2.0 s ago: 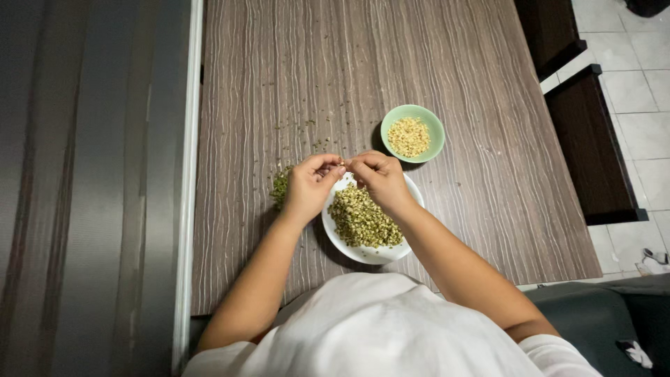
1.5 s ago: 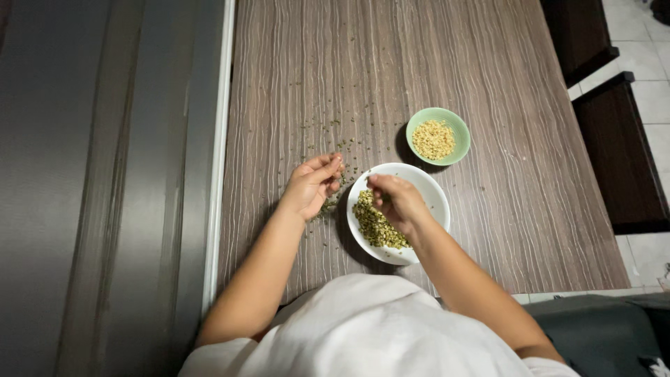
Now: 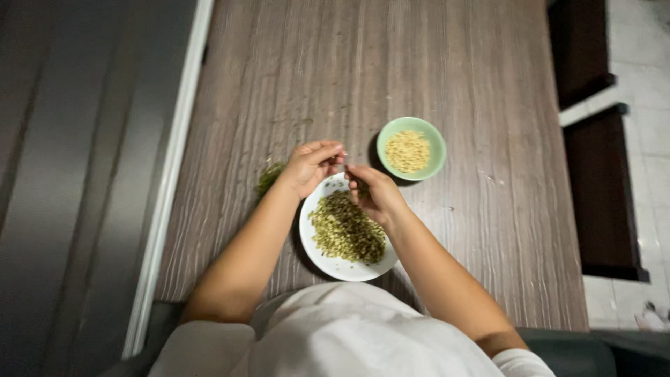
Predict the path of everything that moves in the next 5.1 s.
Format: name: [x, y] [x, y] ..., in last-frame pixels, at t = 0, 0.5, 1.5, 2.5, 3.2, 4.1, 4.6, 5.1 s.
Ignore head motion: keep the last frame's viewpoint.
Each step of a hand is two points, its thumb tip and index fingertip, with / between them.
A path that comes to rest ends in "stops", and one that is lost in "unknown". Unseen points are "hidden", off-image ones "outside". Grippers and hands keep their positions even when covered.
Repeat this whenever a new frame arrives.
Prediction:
handful of sprouted mung beans: [363, 192] [301, 203] [338, 201] [401, 179] [356, 189] [368, 198] [384, 190] [392, 175]
left hand: [334, 147]/[339, 148] [274, 188]/[266, 187] [320, 181]/[322, 173] [380, 122]/[373, 130] [308, 182]/[315, 164] [348, 178]/[350, 172] [345, 163]/[342, 168] [323, 172]/[323, 166]
right hand: [354, 168]/[352, 171] [293, 184]/[282, 188] [332, 181]/[324, 183] [404, 160]/[396, 161] [369, 163]/[339, 165] [363, 176]/[355, 178] [375, 167]/[372, 176] [393, 152]/[381, 153]

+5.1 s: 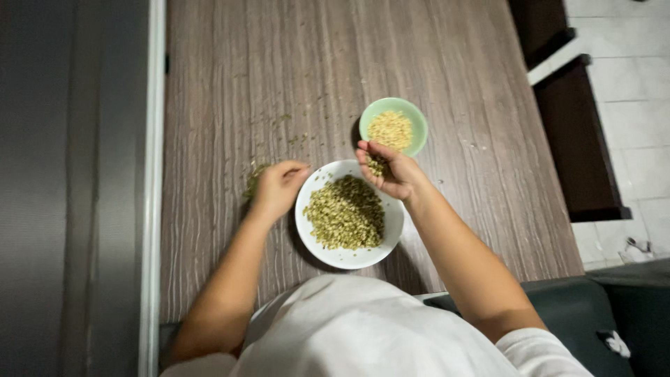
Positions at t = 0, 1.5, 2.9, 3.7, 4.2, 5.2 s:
handful of sprouted mung beans: [377, 165] [349, 191] [324, 193] [319, 196] [323, 194] [338, 182]
left hand: [308, 171]/[306, 166] [332, 171]/[337, 164] [297, 177]/[298, 166] [291, 175]/[298, 170] [300, 178]/[300, 170] [304, 183]/[306, 174]
right hand: [374, 143]/[363, 146] [345, 167]/[336, 171] [309, 172]/[306, 175] [308, 175]/[302, 180] [311, 170]/[307, 176] [349, 147]/[315, 160]

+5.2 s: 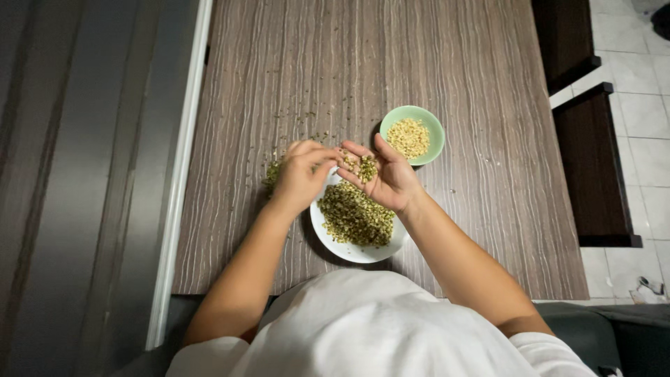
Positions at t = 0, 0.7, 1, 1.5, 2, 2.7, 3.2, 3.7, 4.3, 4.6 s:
handful of sprouted mung beans: [365, 169] [365, 175] [366, 178] [368, 177] [368, 178] [396, 175] [401, 174] [365, 171] [344, 179] [346, 179]
left hand: [332, 165]/[335, 157] [337, 160]/[345, 148] [343, 158]/[347, 151] [343, 156]/[342, 149] [351, 155]/[354, 149] [380, 134]/[386, 133] [408, 122]/[408, 121] [323, 140]/[324, 134] [298, 167]/[305, 158] [326, 175]/[333, 167]
right hand: [380, 135]/[345, 144] [370, 142]/[352, 152] [370, 142]/[350, 152] [370, 145]/[349, 149] [364, 152]/[354, 156] [390, 152]/[385, 154] [402, 153]/[396, 155] [368, 148]/[350, 148] [345, 153]/[326, 156] [351, 150]/[330, 154]

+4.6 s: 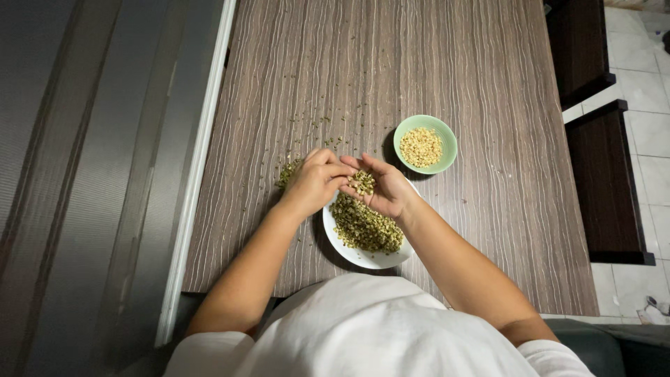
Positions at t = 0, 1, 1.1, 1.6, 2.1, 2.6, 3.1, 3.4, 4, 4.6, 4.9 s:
handful of sprouted mung beans: [362, 183] [373, 187] [375, 185] [394, 184] [420, 171] [427, 176] [394, 175] [384, 181] [395, 177] [411, 176] [420, 173]
left hand: [344, 179]/[350, 171] [350, 162]/[351, 159] [354, 160]/[354, 159] [373, 154]/[377, 156] [403, 143]/[406, 145] [416, 156]/[418, 151] [339, 151]/[327, 153] [352, 169]/[353, 158] [377, 156]/[378, 150] [415, 129]/[411, 128] [415, 149]/[415, 146]
right hand: [367, 155]/[347, 159] [364, 162]/[353, 165] [366, 162]/[356, 167] [389, 160]/[380, 163] [422, 151]/[415, 153] [427, 157]/[417, 158] [390, 158]/[379, 150] [378, 164]/[371, 153] [388, 153]/[379, 154] [412, 155]/[406, 157] [419, 153]/[408, 153]

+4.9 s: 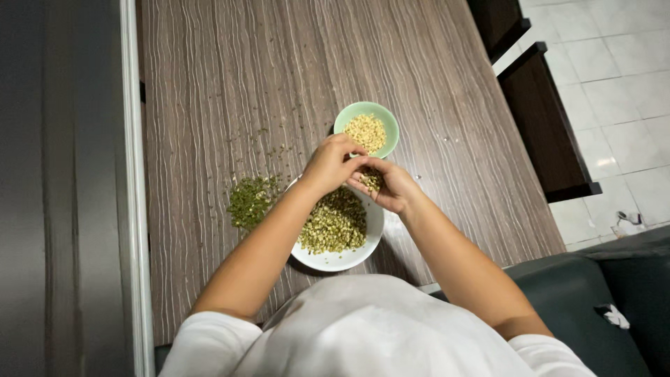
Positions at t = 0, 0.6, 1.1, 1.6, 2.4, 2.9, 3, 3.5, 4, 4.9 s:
handful of sprouted mung beans: [372, 179] [337, 189] [361, 189] [360, 182] [358, 189] [373, 186] [363, 188] [330, 198] [338, 191] [344, 190]
left hand: [360, 158]/[359, 154] [318, 192]/[322, 183] [342, 148]/[342, 145] [352, 169]/[363, 161] [334, 155]/[334, 148] [362, 161]/[364, 156] [346, 168]/[347, 163] [316, 187]/[316, 177] [313, 190]/[311, 184] [317, 171]/[319, 165]
right hand: [366, 159]/[355, 161] [341, 159]/[320, 168] [369, 155]/[343, 164] [382, 141]/[348, 149] [350, 165]/[343, 168] [371, 163]/[357, 166] [364, 161]/[347, 168] [325, 173]/[314, 178] [349, 152]/[317, 169] [340, 159]/[322, 166]

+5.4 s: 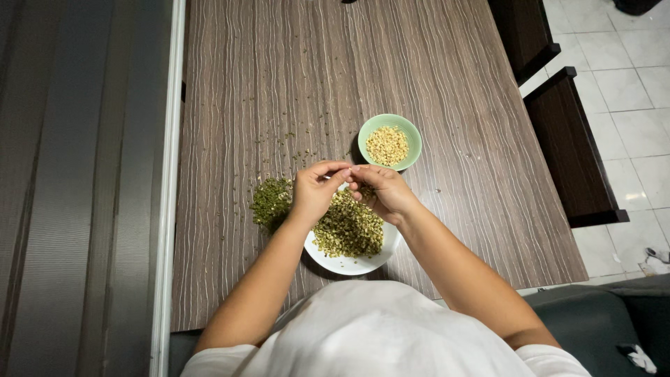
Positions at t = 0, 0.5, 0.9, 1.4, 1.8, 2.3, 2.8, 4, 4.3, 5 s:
handful of sprouted mung beans: [366, 192] [385, 198] [387, 189] [352, 191] [362, 189] [364, 194] [396, 173] [358, 190] [364, 187] [411, 171]
left hand: [346, 171]/[348, 164] [380, 136]/[383, 128] [375, 172]/[376, 164] [333, 186]/[336, 183] [350, 187]/[351, 181] [339, 170]/[339, 168] [287, 198]/[286, 182] [333, 165]/[335, 162] [336, 163]/[340, 161] [379, 149]/[379, 140]
right hand: [356, 168]/[349, 173] [380, 174]/[377, 176] [388, 169]/[379, 169] [368, 153]/[333, 167] [370, 153]/[343, 165] [358, 171]/[350, 174] [397, 148]/[385, 150] [350, 166]/[343, 171] [355, 169]/[349, 165] [405, 150]/[399, 149]

